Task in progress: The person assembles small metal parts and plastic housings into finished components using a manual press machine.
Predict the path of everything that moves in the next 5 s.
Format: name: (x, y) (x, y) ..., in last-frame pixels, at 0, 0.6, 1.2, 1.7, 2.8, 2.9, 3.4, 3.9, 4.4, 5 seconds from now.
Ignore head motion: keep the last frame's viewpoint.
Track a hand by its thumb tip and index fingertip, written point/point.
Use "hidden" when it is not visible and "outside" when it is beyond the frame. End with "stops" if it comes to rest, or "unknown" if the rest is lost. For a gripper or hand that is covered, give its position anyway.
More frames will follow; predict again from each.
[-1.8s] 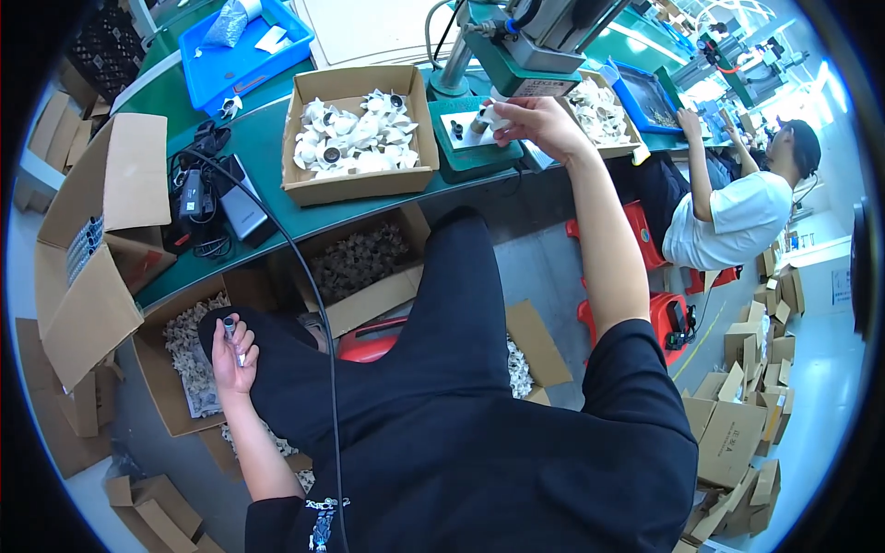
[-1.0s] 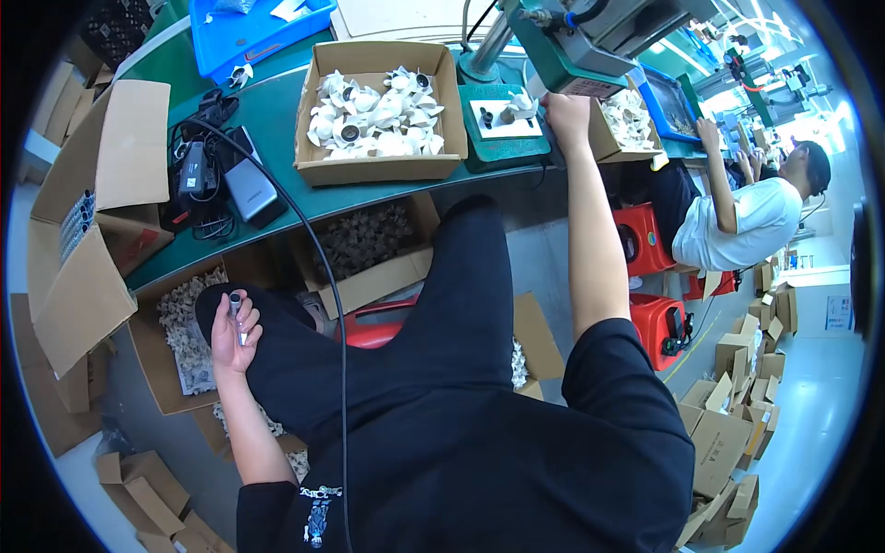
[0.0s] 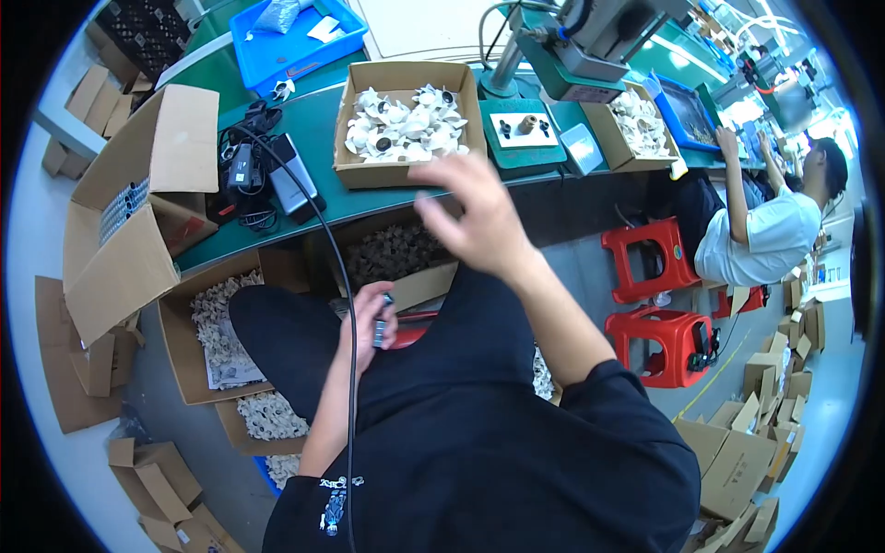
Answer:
stack of metal rings: (382, 321) (389, 309) (315, 309) (257, 326) (255, 322) (255, 322) (255, 319) (255, 316) (333, 301) (386, 302)
white plastic housing: hidden hidden hidden (634, 101) (539, 121) (537, 121) (536, 119) (534, 117) hidden hidden
left hand: (378, 297)/(391, 289) (382, 279)/(403, 271) (302, 279)/(321, 275) (237, 306)/(250, 297) unknown
right hand: (426, 205)/(424, 174) (527, 145)/(536, 131) (542, 104)/(550, 101) (625, 98)/(636, 96) (546, 111)/(545, 125) (546, 112)/(545, 126) (564, 101)/(563, 98) (524, 124)/(536, 109) (424, 115)/(446, 75) (406, 292)/(403, 271)

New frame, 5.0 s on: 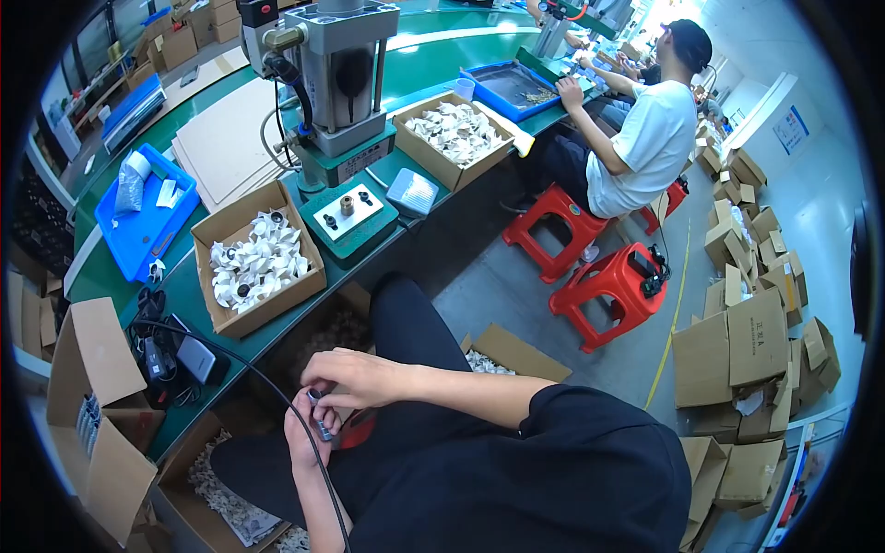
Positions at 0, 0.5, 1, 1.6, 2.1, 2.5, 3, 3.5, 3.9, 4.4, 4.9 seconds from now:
stack of metal rings: (321, 418) (316, 434) (321, 413) (261, 476) (246, 470) (247, 468) (247, 468) (245, 467) (247, 469) (247, 460) (243, 462)
white plastic housing: hidden hidden hidden hidden hidden hidden (444, 119) (403, 153) (356, 198) (348, 205) (369, 191)
metal ring: (314, 394) (306, 404) (320, 377) (355, 197) (354, 202) (354, 202) (354, 202) (354, 202) (354, 202) (354, 202) hidden
left hand: (299, 394)/(320, 388) (297, 409)/(318, 401) (307, 394)/(330, 382) (241, 451)/(252, 440) (225, 458)/(235, 449) (225, 457)/(235, 447) (224, 456)/(234, 446) (224, 455)/(235, 446) (225, 456)/(237, 446) (224, 447)/(239, 437) (221, 448)/(233, 438)
right hand: (326, 405)/(314, 389) (318, 398)/(303, 387) (330, 382)/(313, 367) (349, 205)/(353, 190) (441, 137)/(439, 125) (454, 136)/(455, 128) (453, 130)/(454, 121) (407, 151)/(410, 142) (362, 201)/(354, 189) (363, 206)/(350, 196) (378, 166)/(379, 164)

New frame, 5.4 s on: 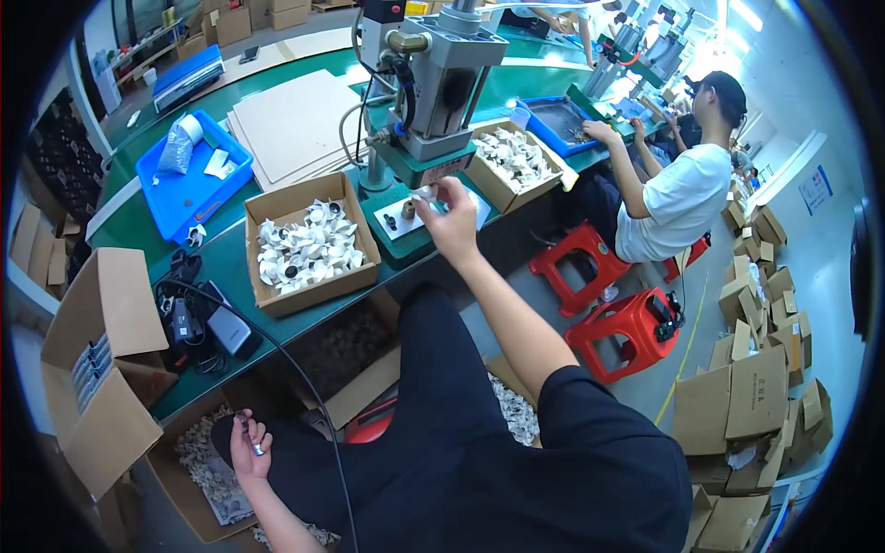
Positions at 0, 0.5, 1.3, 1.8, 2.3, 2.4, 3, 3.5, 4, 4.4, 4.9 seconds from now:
stack of metal rings: (252, 437) (316, 418) (327, 433) (261, 460) (257, 465) (257, 465) (259, 458) (259, 449) (257, 449) (284, 443) (344, 416)
white plastic housing: hidden hidden hidden hidden (494, 156) (508, 148) (418, 200) (418, 201) (426, 194) (425, 198) hidden
left hand: (234, 418)/(248, 414) (320, 394)/(322, 401) (300, 386)/(314, 411) (239, 432)/(248, 436) (229, 438)/(237, 441) (228, 437)/(236, 440) (232, 433)/(240, 438) (233, 422)/(242, 427) (234, 424)/(243, 427) (258, 417)/(273, 410) (327, 384)/(346, 361)
right hand: (414, 214)/(424, 193) (337, 346)/(309, 318) (408, 209)/(411, 195) (475, 162)/(477, 156) (494, 160)/(492, 153) (505, 150)/(500, 147) (416, 190)/(413, 189) (410, 187)/(410, 194) (447, 175)/(444, 183) (422, 208)/(424, 189) (338, 320)/(325, 287)

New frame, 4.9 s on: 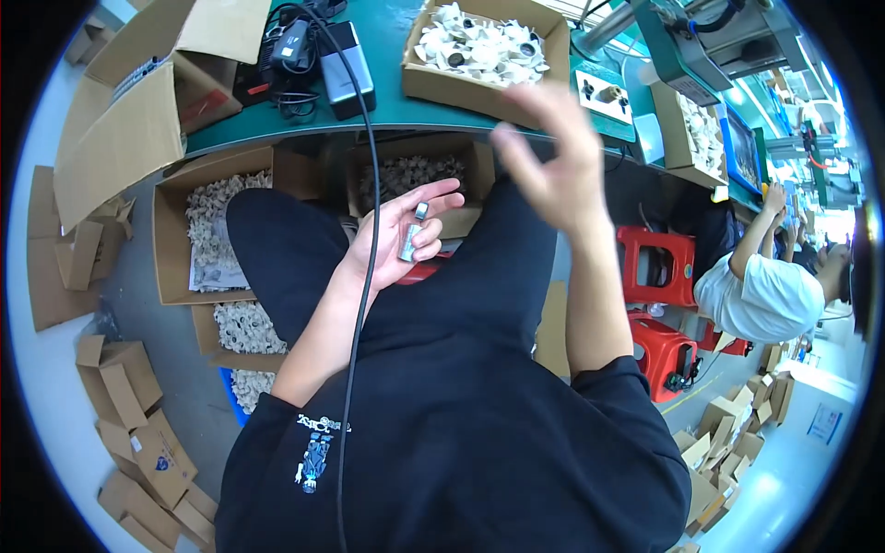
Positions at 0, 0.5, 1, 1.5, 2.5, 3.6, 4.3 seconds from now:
stack of metal rings: (412, 239) (419, 244) (386, 242) (292, 244) (254, 241) (255, 237) (383, 222)
white plastic housing: hidden hidden hidden hidden (700, 134) (621, 101) (616, 93)
metal ring: (422, 210) (426, 227) (566, 134) (600, 90) (597, 94) hidden hidden
left hand: (420, 194)/(454, 185) (417, 181)/(448, 187) (382, 180)/(425, 199) (280, 197)/(310, 206) (240, 206)/(264, 205) (239, 200)/(264, 197) (381, 220)/(387, 194)
right hand: (502, 134)/(517, 93) (442, 240)/(433, 213) (571, 142)/(586, 122) (611, 96)/(617, 88) (688, 135)/(693, 134) (625, 87)/(620, 99) (630, 93)/(625, 85)

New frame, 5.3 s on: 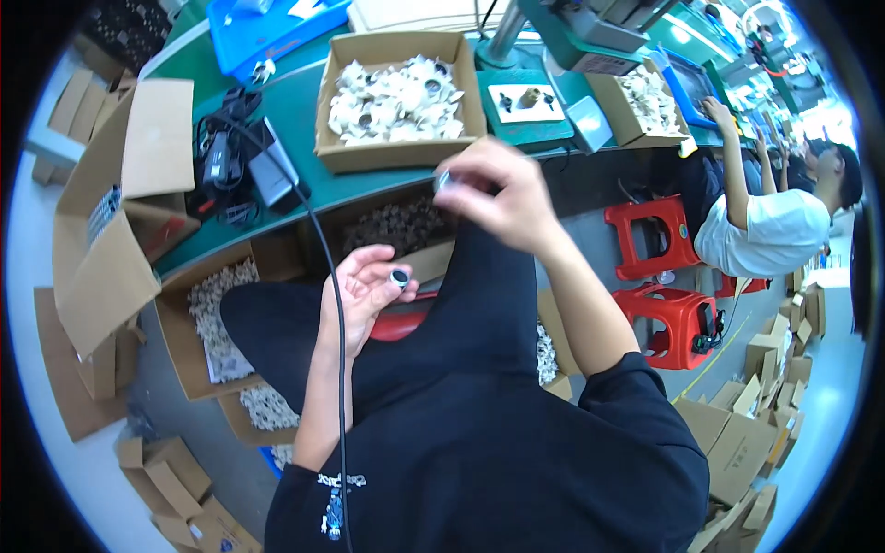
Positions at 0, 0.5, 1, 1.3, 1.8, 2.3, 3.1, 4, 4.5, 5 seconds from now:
stack of metal rings: (400, 279) (352, 278) (279, 316) (286, 319) (286, 310) (288, 310) hidden (293, 299) (295, 300) (335, 294)
metal ring: (444, 182) (531, 89) (534, 92) (534, 92) (534, 92) (534, 92) (534, 92) hidden hidden hidden
left hand: (397, 283)/(390, 249) (345, 280)/(341, 262) (270, 313)/(268, 302) (276, 315)/(275, 305) (277, 308)/(276, 298) (277, 308)/(278, 297) unknown
right hand: (455, 194)/(457, 169) (530, 95)/(536, 83) (602, 64)/(609, 70) (612, 75)/(618, 83) (605, 72)/(604, 81) (610, 76)/(613, 85) (555, 79)/(542, 79) (553, 76)/(548, 87) (533, 99)/(540, 71) (472, 131)/(485, 101)

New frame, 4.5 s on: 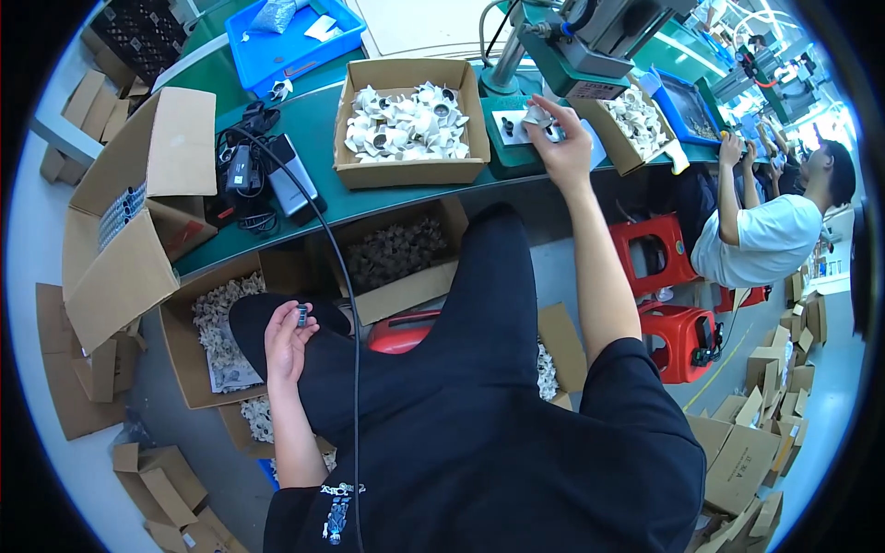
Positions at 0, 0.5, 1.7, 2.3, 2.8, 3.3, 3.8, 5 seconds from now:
stack of metal rings: (301, 315) (341, 310) (316, 309) (271, 323) (272, 320) (276, 316) (279, 312) (324, 305)
white plastic housing: hidden hidden hidden (623, 117) (556, 124) (536, 118) (531, 116) (470, 119)
left hand: (291, 312)/(295, 303) (331, 304)/(338, 297) (305, 299)/(312, 293) (258, 315)/(265, 309) (259, 315)/(267, 308) unknown
right hand: (528, 126)/(535, 100) (473, 157)/(485, 129) (571, 105)/(576, 99) (619, 123)/(617, 123) (564, 107)/(553, 108) (542, 102)/(533, 110) (532, 103)/(527, 107) (488, 123)/(503, 97)

